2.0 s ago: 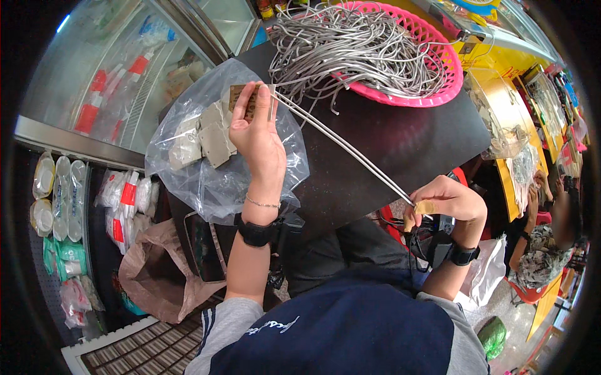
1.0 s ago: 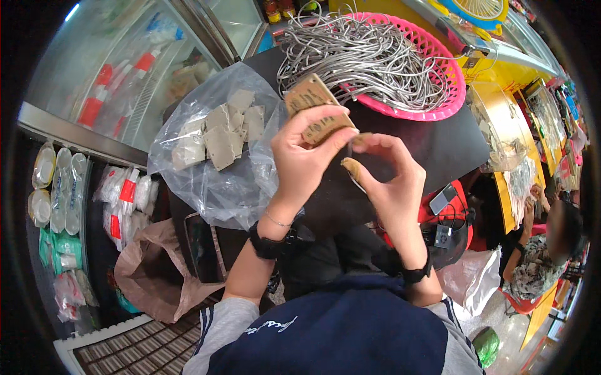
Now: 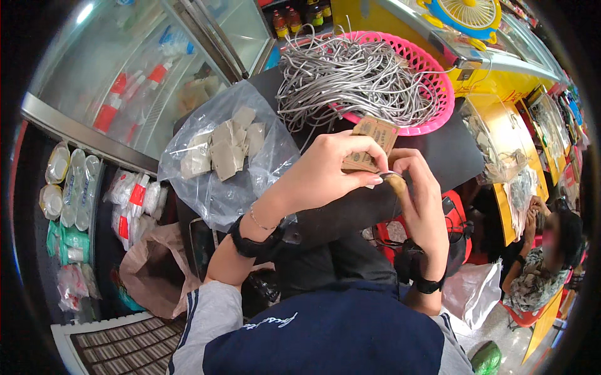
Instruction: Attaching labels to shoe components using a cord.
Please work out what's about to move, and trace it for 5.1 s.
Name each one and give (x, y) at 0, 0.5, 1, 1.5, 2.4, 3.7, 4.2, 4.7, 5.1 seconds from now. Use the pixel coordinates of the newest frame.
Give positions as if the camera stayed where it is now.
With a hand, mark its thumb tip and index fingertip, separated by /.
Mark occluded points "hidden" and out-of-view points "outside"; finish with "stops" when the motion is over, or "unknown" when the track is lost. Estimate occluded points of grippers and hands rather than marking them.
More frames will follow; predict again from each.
brown printed label with beige backing piece: (371, 143) (364, 149) (398, 191) (375, 163) (383, 175) (389, 182) (384, 172) (387, 176) (379, 183)
gray cord: (391, 174) (421, 173) (400, 210) (407, 200) (406, 214) (407, 221) (407, 208) (397, 202) (443, 187)
left hand: (374, 184)/(379, 164) (372, 188)/(375, 121) (387, 219)/(411, 183) (380, 205)/(372, 134) (385, 219)/(383, 147) (385, 225)/(391, 158) (383, 208)/(387, 146) (383, 214)/(399, 154) (375, 220)/(399, 164)
right hand: (393, 180)/(395, 179) (525, 194)/(514, 169) (411, 179)/(419, 162) (420, 184)/(419, 169) (407, 193)/(402, 185) (407, 193)/(393, 172) (411, 188)/(425, 154) (406, 183)/(407, 172) (521, 189)/(519, 172)

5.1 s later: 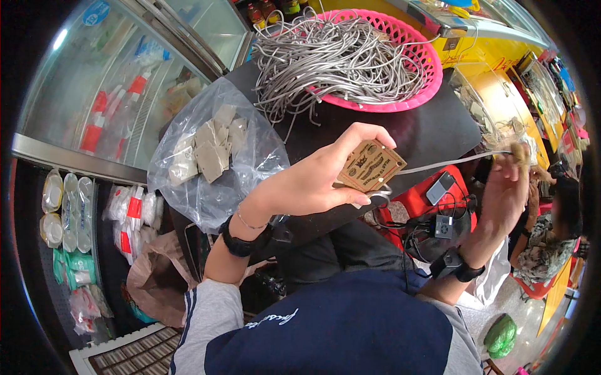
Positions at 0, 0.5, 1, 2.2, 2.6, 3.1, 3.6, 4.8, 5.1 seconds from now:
brown printed label with beige backing piece: (370, 166) (361, 149) (345, 126) (322, 114) (327, 119) (344, 151) (354, 137) (385, 156) (387, 162)
gray cord: (441, 164) (431, 153) (385, 158) (387, 158) (412, 152) (400, 184) (381, 149) (396, 185) (393, 186)
left hand: (370, 207)/(390, 143) (361, 197)/(367, 116) (358, 165)/(360, 115) (344, 151)/(339, 102) (346, 156)/(342, 100) (342, 184)/(362, 141) (361, 177)/(358, 104) (367, 184)/(395, 142) (363, 183)/(391, 141)
right hand: (526, 160)/(522, 142) (510, 162)/(511, 147) (414, 174)/(412, 174) (454, 216)/(448, 211) (509, 183)/(504, 168) (497, 152)/(488, 135) (385, 171)/(386, 160) (400, 170)/(387, 155) (406, 170)/(391, 161)

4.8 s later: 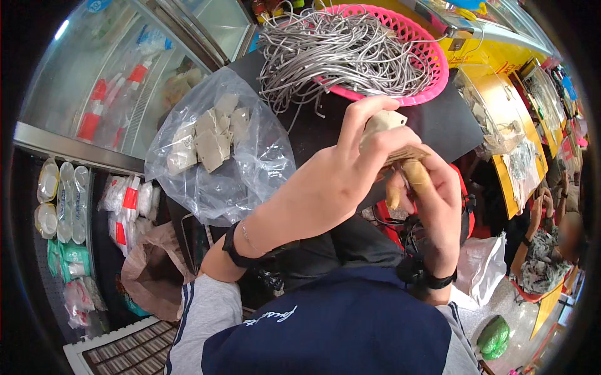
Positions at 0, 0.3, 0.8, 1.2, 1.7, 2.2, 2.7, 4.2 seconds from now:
brown printed label with beige backing piece: (394, 148) (395, 154) (386, 152) (382, 147) (392, 168) (398, 179) (396, 182) (395, 172)
gray cord: (404, 178) (401, 180) (446, 156) (444, 139) (430, 156) (430, 171) (429, 176) (427, 166)
left hand: (374, 177)/(406, 135) (370, 176)/(402, 133) (357, 176)/(387, 134) (359, 173)/(385, 127) (381, 192)/(406, 148) (391, 206)/(412, 162) (390, 208)/(408, 165) (389, 204)/(411, 153)
right hand: (408, 163)/(395, 148) (414, 164)/(399, 155) (528, 161)/(524, 148) (525, 166)/(519, 147) (447, 159)/(447, 150) (430, 172)/(433, 159) (424, 174)/(425, 163) (427, 171)/(441, 150)

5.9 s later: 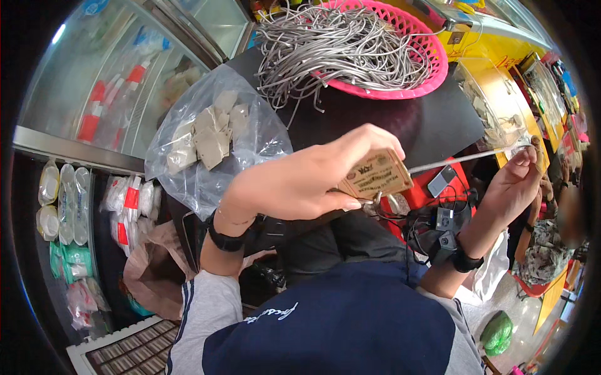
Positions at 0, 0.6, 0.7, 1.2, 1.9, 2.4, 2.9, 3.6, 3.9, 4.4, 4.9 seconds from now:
brown printed label with beige backing piece: (376, 174) (356, 133) (357, 128) (357, 127) (390, 149) (387, 146) (390, 140) (377, 169) (383, 157) (384, 160) (378, 154)
gray cord: (451, 160) (420, 162) (436, 151) (412, 169) (405, 164) (406, 182) (423, 116) (425, 146) (416, 121) (415, 130) (443, 129)
left hand: (352, 202)/(391, 155) (360, 186)/(372, 101) (360, 181)/(370, 101) (363, 174)/(365, 98) (370, 179)/(396, 128) (374, 175)/(397, 124) (368, 161)/(399, 137) (360, 196)/(382, 140) (363, 194)/(385, 175) (365, 201)/(391, 180) (364, 192)/(390, 170)
right hand: (535, 158)/(533, 138) (485, 191)/(461, 187) (532, 186)/(515, 189) (497, 153)/(497, 131) (424, 153)/(433, 148) (416, 152)/(422, 138) (417, 162)/(412, 146) (492, 136)/(504, 121) (411, 163)/(417, 147) (418, 148)/(404, 145) (424, 140)/(421, 136)

